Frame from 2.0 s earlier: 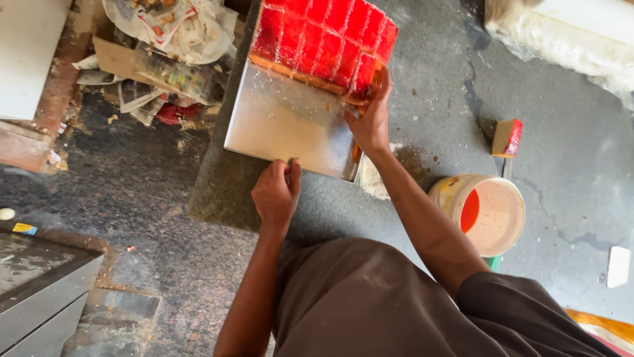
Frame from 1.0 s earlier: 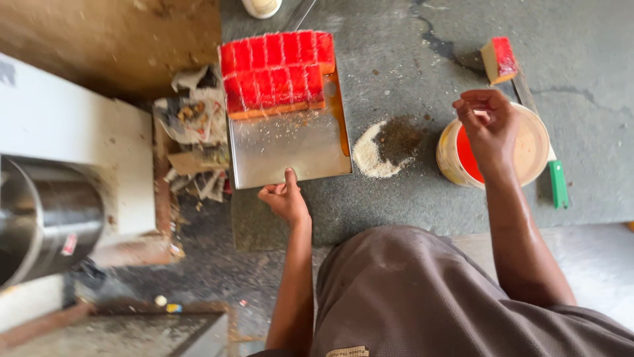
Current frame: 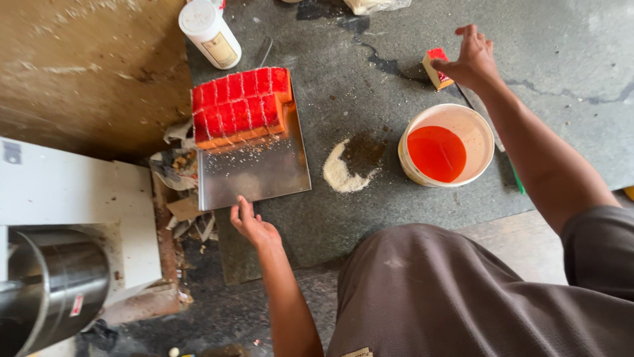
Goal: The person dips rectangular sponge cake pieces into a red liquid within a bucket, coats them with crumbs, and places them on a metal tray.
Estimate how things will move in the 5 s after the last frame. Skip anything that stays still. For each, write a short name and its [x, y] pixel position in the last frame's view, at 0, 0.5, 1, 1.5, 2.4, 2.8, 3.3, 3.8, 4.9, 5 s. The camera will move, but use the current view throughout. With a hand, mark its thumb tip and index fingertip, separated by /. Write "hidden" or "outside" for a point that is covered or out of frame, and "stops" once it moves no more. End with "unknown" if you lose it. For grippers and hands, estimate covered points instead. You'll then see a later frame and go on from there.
red-topped sponge cake piece: [438, 68] [427, 73] [426, 117] [442, 145] [441, 178] [440, 178] [435, 174] [433, 175] [446, 169] [442, 171]
rectangular metal tray: [250, 145] [243, 146] [241, 146] [255, 128] stops
white plastic bucket with yellow label: [447, 146] [447, 146] [447, 146] [447, 146] [460, 167] [460, 169] [451, 167] [450, 167] [459, 171] [458, 171]
left hand: [240, 200]/[237, 202] [249, 201]/[230, 206] [251, 196]/[229, 205] [390, 170]/[378, 168] [438, 179]/[418, 167] [437, 183]/[417, 172] [424, 184]/[408, 178] [424, 186]/[407, 180] [438, 192]/[418, 183] [437, 191]/[417, 183]
right hand: [434, 67]/[461, 33] [425, 73]/[443, 42] [440, 106]/[432, 92] [445, 153]/[450, 119] [442, 193]/[438, 173] [440, 190]/[434, 177] [433, 187]/[429, 175] [431, 186]/[429, 177] [437, 164]/[441, 154] [450, 153]/[452, 147]

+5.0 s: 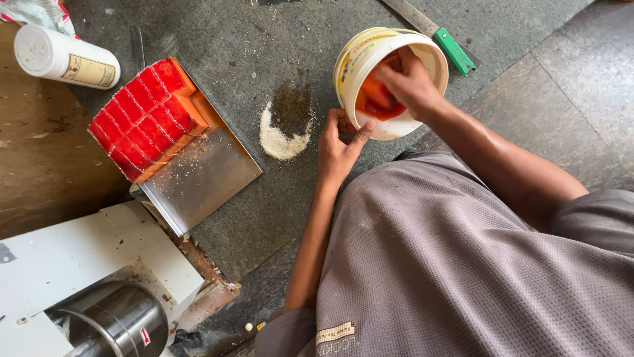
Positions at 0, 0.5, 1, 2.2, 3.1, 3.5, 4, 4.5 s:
red-topped sponge cake piece: [379, 89] [364, 96] [357, 88] [386, 96] [387, 97] [381, 93] stops
white plastic bucket with yellow label: [391, 84] [381, 78] [380, 78] [397, 87] [397, 89] [385, 85] stops
right hand: [376, 67]/[381, 54] [361, 96]/[377, 57] [357, 98]/[354, 72] [396, 102]/[401, 97] [422, 93]/[394, 80] [439, 78]/[414, 74] [420, 85]/[405, 78] [384, 99]/[397, 64]

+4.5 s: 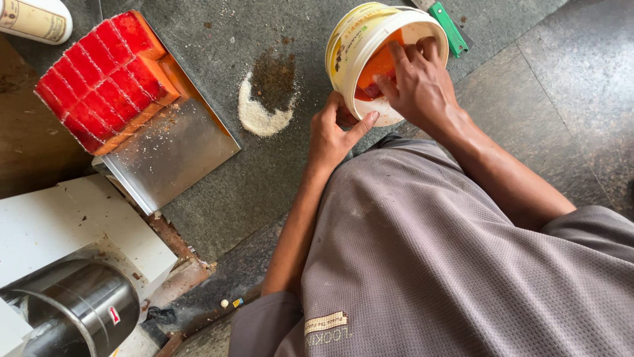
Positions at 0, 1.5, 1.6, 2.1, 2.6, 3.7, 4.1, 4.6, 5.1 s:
red-topped sponge cake piece: [381, 71] [384, 77] [383, 77] [368, 72] [361, 71] [329, 67] [313, 71] [308, 61] [266, 111]
white plastic bucket with yellow label: [386, 64] [389, 65] [389, 66] [380, 64] [369, 58] [345, 66] [331, 62] stops
left hand: [376, 115]/[356, 101] [375, 118]/[355, 108] [374, 117]/[354, 108] [370, 111]/[352, 96] [360, 104]/[345, 98] [338, 113]/[338, 116] [255, 149]/[259, 150] [230, 200]/[225, 207] [242, 192]/[236, 199]
right hand: [380, 79]/[397, 40] [400, 49]/[406, 54] [397, 54]/[403, 55] [367, 74]/[386, 29] [360, 68]/[366, 13] [347, 86]/[327, 11] [336, 87]/[309, 14] [325, 58]/outside [284, 105]/[258, 72]

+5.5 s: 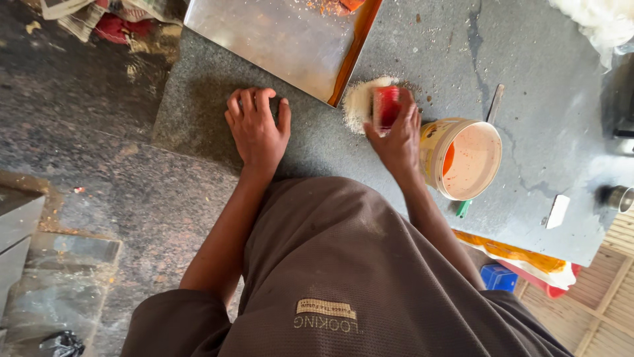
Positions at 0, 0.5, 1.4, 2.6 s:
red-topped sponge cake piece: [387, 107] [362, 112] outside outside
rectangular metal tray: [285, 25] [285, 25] [285, 25] outside
left hand: [282, 99]/[270, 96] [285, 101]/[273, 95] [284, 101]/[272, 98] outside
right hand: [368, 124]/[407, 87] [385, 122]/[360, 83] [366, 27]/outside [423, 13]/[400, 32]

